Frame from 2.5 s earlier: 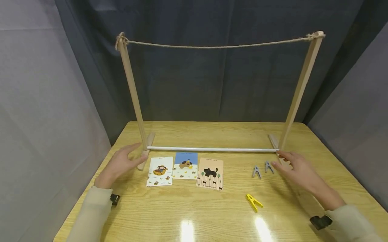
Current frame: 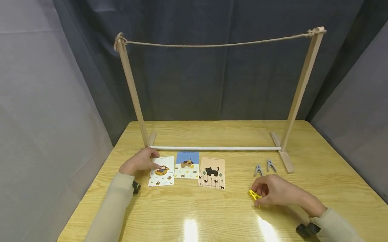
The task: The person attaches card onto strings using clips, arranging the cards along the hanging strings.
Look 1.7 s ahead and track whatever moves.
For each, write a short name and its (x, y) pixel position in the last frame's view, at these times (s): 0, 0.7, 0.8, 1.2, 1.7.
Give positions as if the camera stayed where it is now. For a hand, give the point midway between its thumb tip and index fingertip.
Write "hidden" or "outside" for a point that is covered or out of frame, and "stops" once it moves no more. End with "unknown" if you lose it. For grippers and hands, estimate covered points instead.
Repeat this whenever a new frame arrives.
yellow clothespin: (255, 196) (255, 193) (255, 193) (253, 187) (247, 173)
right hand: (258, 196) (259, 193) (259, 193) (258, 187) (252, 171)

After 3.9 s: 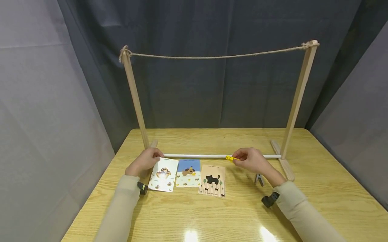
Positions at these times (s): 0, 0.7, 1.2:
white monkey picture card: (164, 175) (168, 170) (171, 166)
left hand: (168, 156) (170, 153) (171, 148)

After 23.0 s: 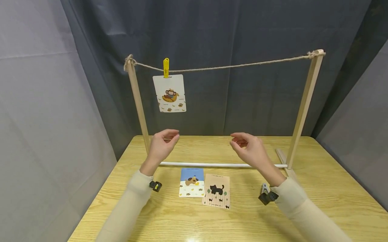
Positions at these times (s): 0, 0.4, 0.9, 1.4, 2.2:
left hand: (186, 134) (193, 148) (196, 158) (196, 163) (195, 167)
right hand: (235, 139) (242, 151) (252, 163) (261, 174) (267, 184)

